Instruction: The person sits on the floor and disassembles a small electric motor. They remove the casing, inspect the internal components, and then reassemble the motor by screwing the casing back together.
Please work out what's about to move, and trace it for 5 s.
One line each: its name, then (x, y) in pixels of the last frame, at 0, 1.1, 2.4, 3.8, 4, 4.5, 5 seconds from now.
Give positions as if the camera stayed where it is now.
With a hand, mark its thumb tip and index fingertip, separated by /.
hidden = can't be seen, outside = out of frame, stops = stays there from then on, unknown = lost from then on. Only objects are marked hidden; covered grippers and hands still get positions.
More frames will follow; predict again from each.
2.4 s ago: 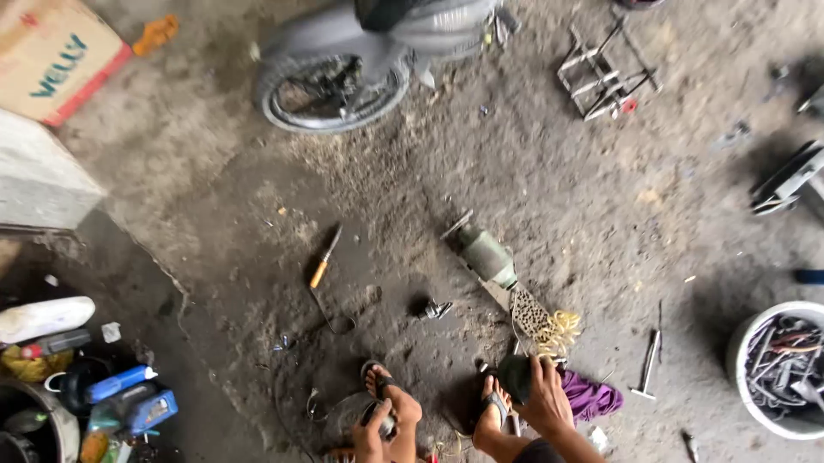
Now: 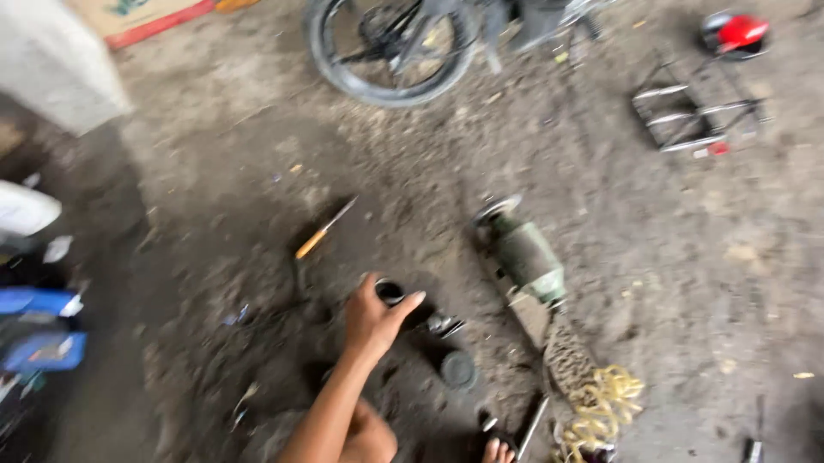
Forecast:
cylindrical metal motor casing: (390, 293) (399, 287) (410, 282) (409, 278) (410, 277) (408, 281) (403, 278)
small black grease can: (458, 374) (462, 355) (456, 365) (448, 347) stops
round green grease can lid: (457, 368) (463, 352) (457, 361) (451, 353) (452, 353) (451, 354) (491, 342)
left hand: (422, 298)/(391, 285) (420, 296)/(392, 281) (430, 290)/(407, 274) (426, 285)/(402, 271) stops
right hand: (628, 411)/(621, 428) (447, 372)/(487, 347) (455, 388)/(476, 345) (458, 385)/(451, 342) (448, 372)/(468, 337) (460, 379)/(453, 336) (478, 343)/(507, 343)

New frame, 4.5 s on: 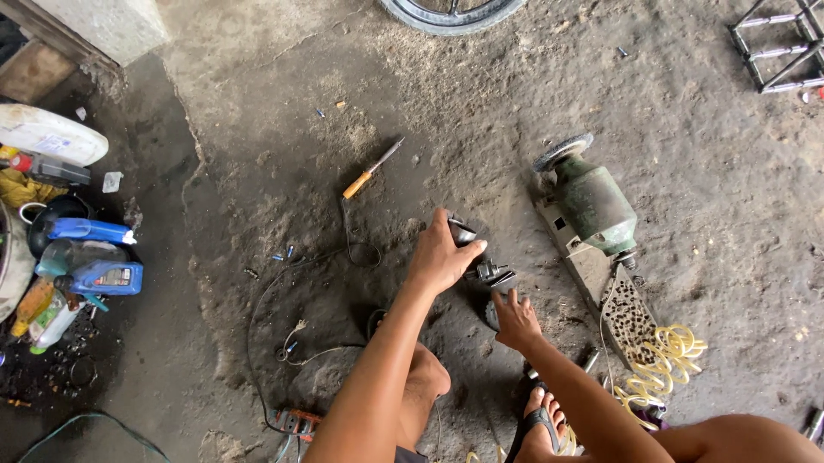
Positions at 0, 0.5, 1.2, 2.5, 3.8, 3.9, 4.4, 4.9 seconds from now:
cylindrical metal motor casing: (462, 234) (457, 230) (456, 224) (456, 222) hidden hidden (436, 313) (436, 313)
motor armature with end housing: (487, 271) (487, 271) (487, 271) (487, 271) (487, 271) (487, 271) (485, 257) (478, 239)
round green grease can lid: (498, 313) (545, 303) (540, 324) stops
left hand: (479, 244)/(456, 228) (476, 240)/(452, 224) (480, 232)/(451, 219) (478, 230)/(450, 217) (412, 315)/(414, 296) (411, 317)/(415, 304) (443, 278)/(438, 267) (459, 251)/(449, 247)
right hand: (501, 336)/(496, 293) (524, 302)/(555, 304) (496, 333)/(500, 310) (512, 313)/(509, 301) (724, 246)/(700, 227) (740, 254)/(715, 228) (776, 250)/(748, 221) (752, 237)/(727, 217)

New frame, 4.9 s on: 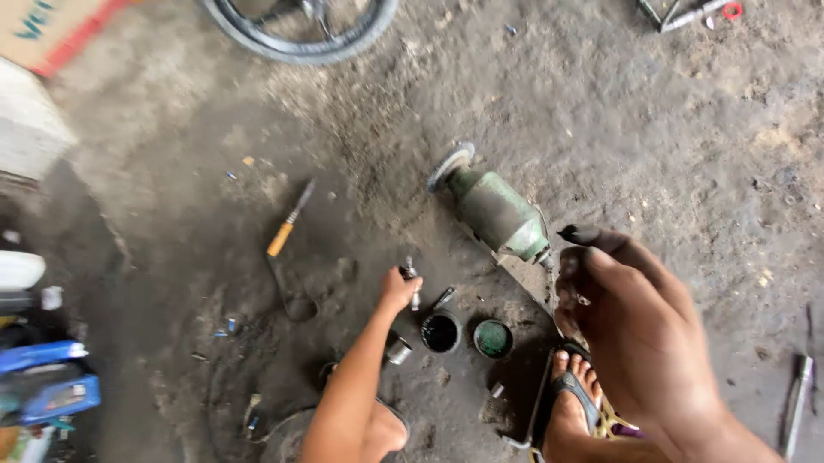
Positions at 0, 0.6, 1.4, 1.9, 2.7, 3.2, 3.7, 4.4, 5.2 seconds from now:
motor armature with end housing: (411, 279) outside outside outside hidden hidden hidden hidden outside
left hand: (418, 282)/(409, 279) (313, 314)/(349, 278) (332, 335)/(378, 291) (322, 356)/(369, 296) (314, 371)/(346, 291) (336, 355)/(332, 302) (366, 366)/(317, 322) (368, 353)/(338, 327) (332, 345)/(362, 316)
right hand: (602, 260)/(577, 242) (443, 376)/(472, 299) (440, 415)/(471, 332) (435, 433)/(460, 345) (425, 459)/(443, 366) (446, 397)/(460, 311) (448, 372)/(458, 294) (426, 389)/(457, 300) (411, 398)/(445, 322)

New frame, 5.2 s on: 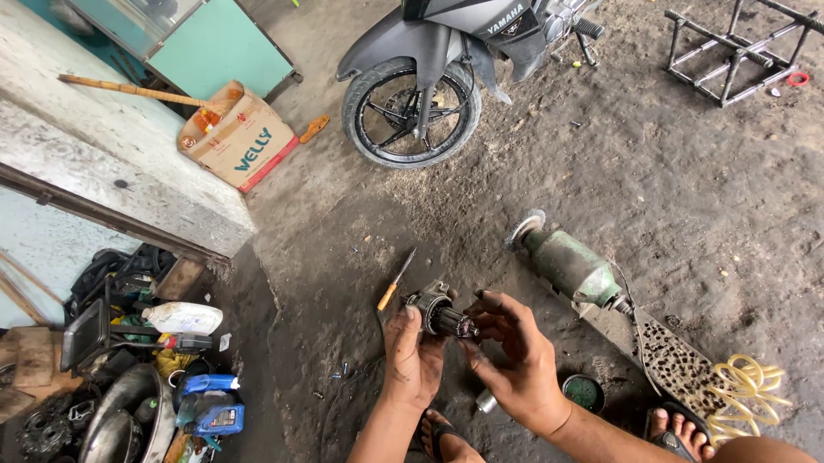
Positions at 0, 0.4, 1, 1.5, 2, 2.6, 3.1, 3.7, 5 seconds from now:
motor armature with end housing: (440, 315) (426, 299) (425, 297) (416, 311) (430, 323) (439, 325) (452, 328) (437, 337) (444, 341)
left hand: (414, 309)/(434, 297) (400, 309)/(414, 285) (396, 310)/(410, 292) (381, 316)/(411, 291) (408, 333)/(405, 304) (414, 331)/(415, 304) (428, 327)/(435, 310) (405, 321)/(428, 313) (413, 325)/(426, 309)
right hand: (466, 360)/(487, 297) (476, 348)/(498, 285) (483, 341)/(484, 299) (462, 427)/(449, 396) (445, 436)/(442, 427) (455, 439)/(450, 415) (450, 450)/(457, 435) (446, 445)/(450, 433) (462, 449)/(457, 427)

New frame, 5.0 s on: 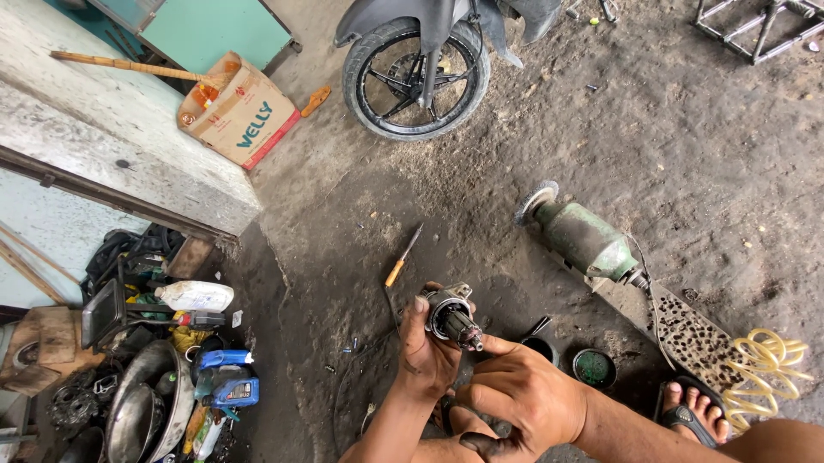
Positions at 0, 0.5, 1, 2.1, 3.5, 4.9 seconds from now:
motor armature with end housing: (452, 319) (435, 311) (430, 306) (418, 294) (436, 282) (412, 277)
left hand: (420, 303)/(433, 286) (404, 293)/(438, 288) (396, 290)/(435, 285) (385, 293)/(414, 265) (404, 286)/(422, 269) (392, 302)/(387, 316)
right hand: (468, 430)/(463, 409) (458, 437)/(472, 421) (472, 432)/(469, 417) (494, 374)/(489, 325) (501, 347)/(487, 294) (616, 227)/(612, 176)

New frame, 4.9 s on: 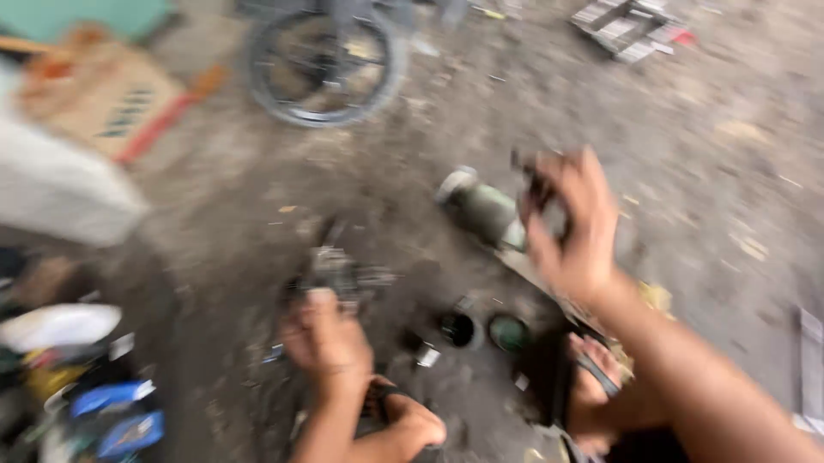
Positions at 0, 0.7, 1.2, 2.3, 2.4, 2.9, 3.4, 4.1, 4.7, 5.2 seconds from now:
cylindrical metal motor casing: (426, 355) (426, 355) (426, 355) hidden hidden hidden (475, 290) (465, 317) (460, 321) (458, 318)
motor armature with end housing: (340, 274) (322, 271) (323, 270) (355, 295) (357, 298) (356, 304) (380, 281) (395, 290) (408, 296) (413, 294)
left hand: (321, 303)/(317, 319) (287, 277)/(307, 255) (290, 273)/(310, 258) (309, 284)/(338, 277) (315, 281)/(342, 277) (317, 284)/(337, 277) (339, 264)/(355, 264) (349, 274)/(367, 269) (369, 280)/(382, 278) (375, 279)/(388, 278)
right hand: (528, 205)/(522, 159) (601, 319)/(599, 287) (600, 328)/(605, 320) (415, 374)/(407, 364) (408, 377)/(402, 364) (433, 360)/(444, 337) (464, 313)/(481, 273) (450, 347)/(454, 290) (451, 352)/(449, 295) (446, 347)/(451, 290)

